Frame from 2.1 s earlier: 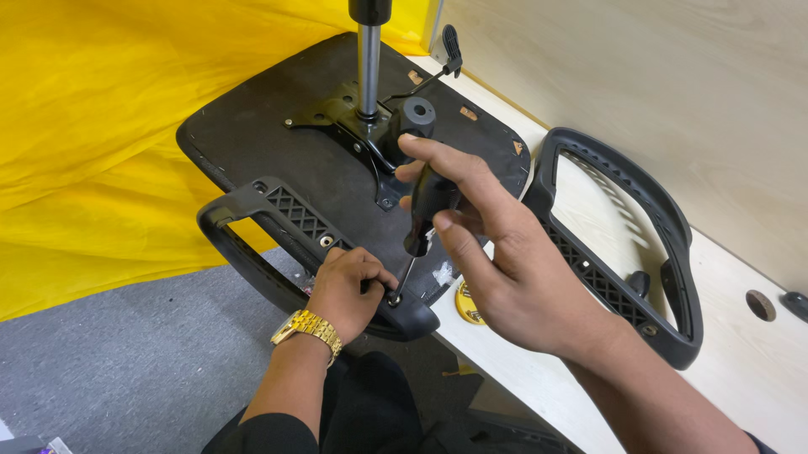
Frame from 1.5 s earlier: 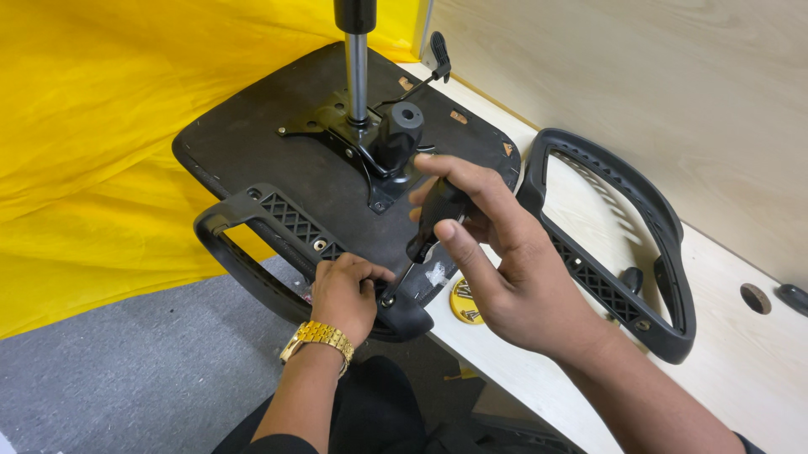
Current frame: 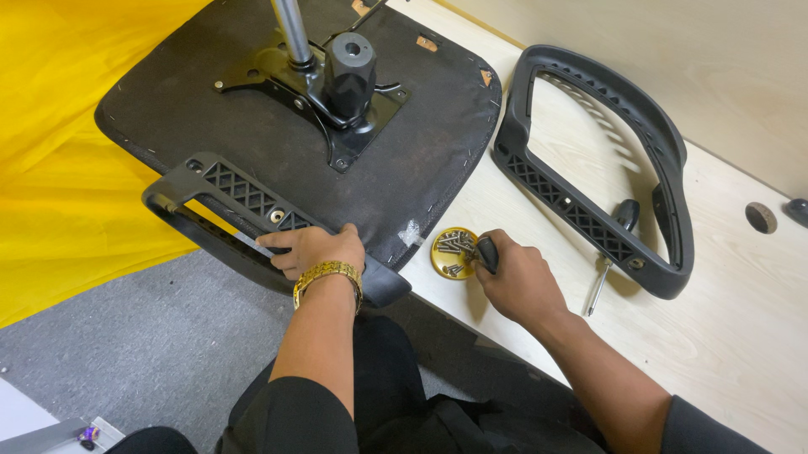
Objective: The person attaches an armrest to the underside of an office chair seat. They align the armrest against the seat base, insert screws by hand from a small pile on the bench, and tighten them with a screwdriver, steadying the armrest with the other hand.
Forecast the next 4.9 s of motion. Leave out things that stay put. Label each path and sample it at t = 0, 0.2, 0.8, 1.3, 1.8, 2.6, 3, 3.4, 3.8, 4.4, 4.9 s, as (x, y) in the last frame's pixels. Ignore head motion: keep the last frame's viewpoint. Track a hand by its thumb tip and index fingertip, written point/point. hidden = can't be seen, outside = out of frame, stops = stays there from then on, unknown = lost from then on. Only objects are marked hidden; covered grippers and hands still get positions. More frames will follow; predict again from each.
black-handled screwdriver: (487, 255) (485, 257) (486, 257) (492, 258) (503, 268) (441, 238) (389, 231) (349, 224) (294, 192) (261, 181) (245, 168)
black plastic armrest: (259, 227) (263, 227) (263, 228) (266, 228) (270, 226) (273, 220) (302, 221) (307, 229) (290, 232) (280, 239) (277, 239)
small metal screw: hidden hidden hidden hidden (475, 262) (402, 218) (350, 216) (313, 214) (264, 191) (239, 181) hidden
left hand: (348, 233)/(255, 243) (351, 235)/(255, 240) (352, 238)/(254, 237) (354, 238)/(258, 235) (355, 239)/(257, 236) (352, 233)/(256, 225) (292, 208)/(237, 199) (272, 219)/(228, 162) (272, 227)/(241, 178) (265, 230)/(243, 178) (262, 227)/(239, 176)
right hand: (477, 269)/(486, 251) (474, 268)/(480, 262) (467, 264)/(482, 269) (470, 265)/(480, 270) (474, 265)/(480, 270) (407, 224)/(415, 231) (354, 225)/(365, 228) (316, 217)/(335, 216) (270, 192)/(289, 184) (244, 187)/(259, 178) (233, 177)/(248, 172)

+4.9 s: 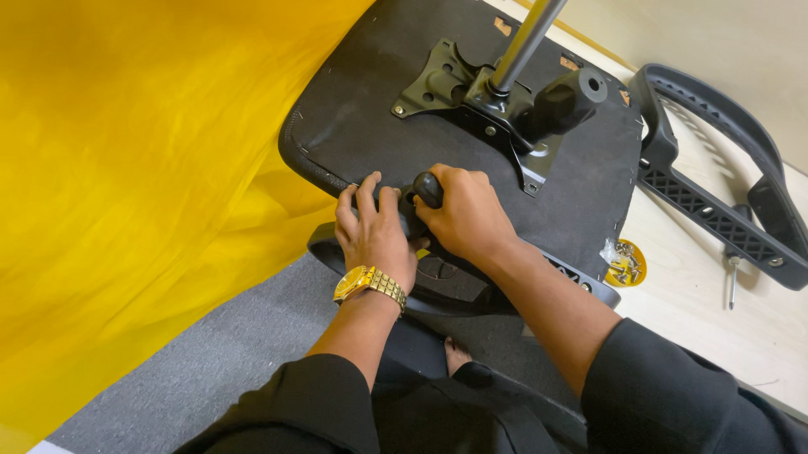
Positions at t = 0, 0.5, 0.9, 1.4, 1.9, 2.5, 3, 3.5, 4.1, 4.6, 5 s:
black-handled screwdriver: (428, 190) (422, 187) (424, 187) (432, 193) (436, 194) (439, 192) (433, 196) (440, 197) stops
black plastic armrest: (444, 259) (454, 258) (454, 263) (455, 268) (456, 267) (454, 269) (455, 273) (462, 267) stops
right hand: (418, 201)/(427, 194) (413, 200)/(425, 195) (411, 195)/(432, 199) (417, 200)/(433, 196) (418, 203)/(438, 204) (415, 204)/(443, 202) (415, 202)/(427, 198) (419, 207)/(420, 197) (418, 205)/(422, 198) (418, 205)/(420, 192) (414, 207)/(435, 207)

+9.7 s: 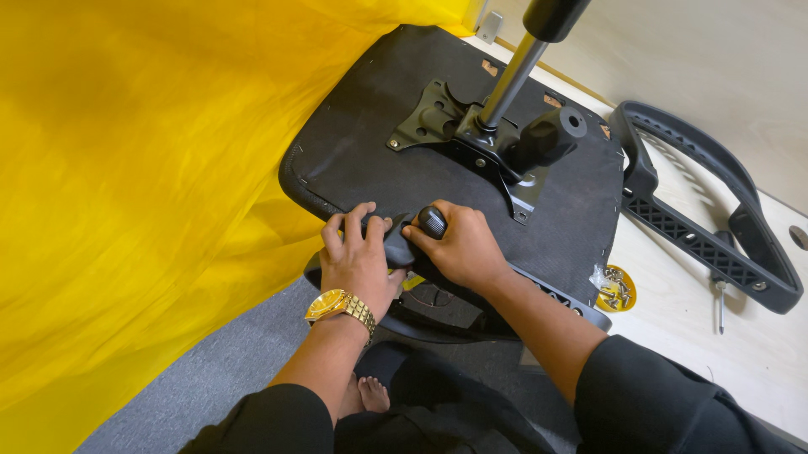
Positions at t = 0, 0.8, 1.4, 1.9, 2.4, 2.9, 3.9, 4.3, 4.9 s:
left hand: (401, 279)/(386, 223) (401, 278)/(388, 223) (402, 276)/(388, 223) (422, 260)/(390, 208) stops

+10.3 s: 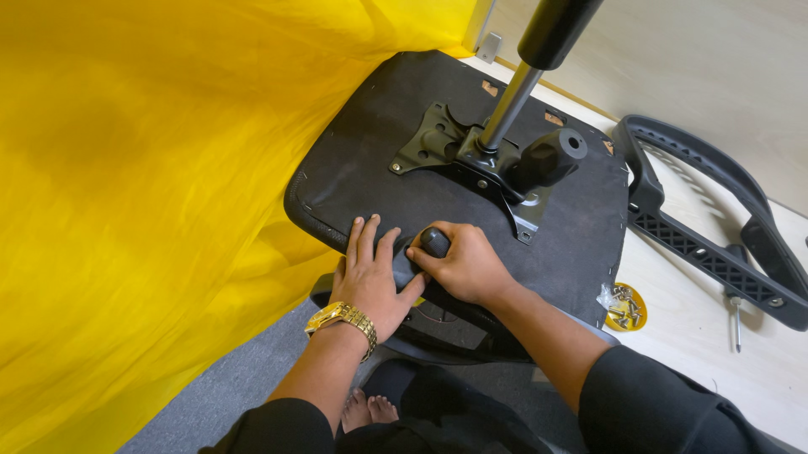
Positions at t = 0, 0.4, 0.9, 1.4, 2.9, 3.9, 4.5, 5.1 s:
black-handled screwdriver: (434, 242) (434, 242) (434, 242) (434, 243) (433, 243) (433, 243) (442, 248) (535, 209)
left hand: (421, 283)/(393, 228) (422, 283)/(392, 226) (421, 282)/(391, 227) (420, 283)/(391, 226) (420, 283)/(392, 227) (420, 284)/(390, 229) (423, 286)/(395, 229) (411, 303)/(405, 248)
right hand: (413, 255)/(420, 253) (413, 254)/(421, 253) (414, 257)/(415, 251) (417, 258)/(412, 248) (414, 257)/(412, 253) (411, 256)/(421, 258) (414, 255)/(428, 259) (542, 175)/(570, 150)

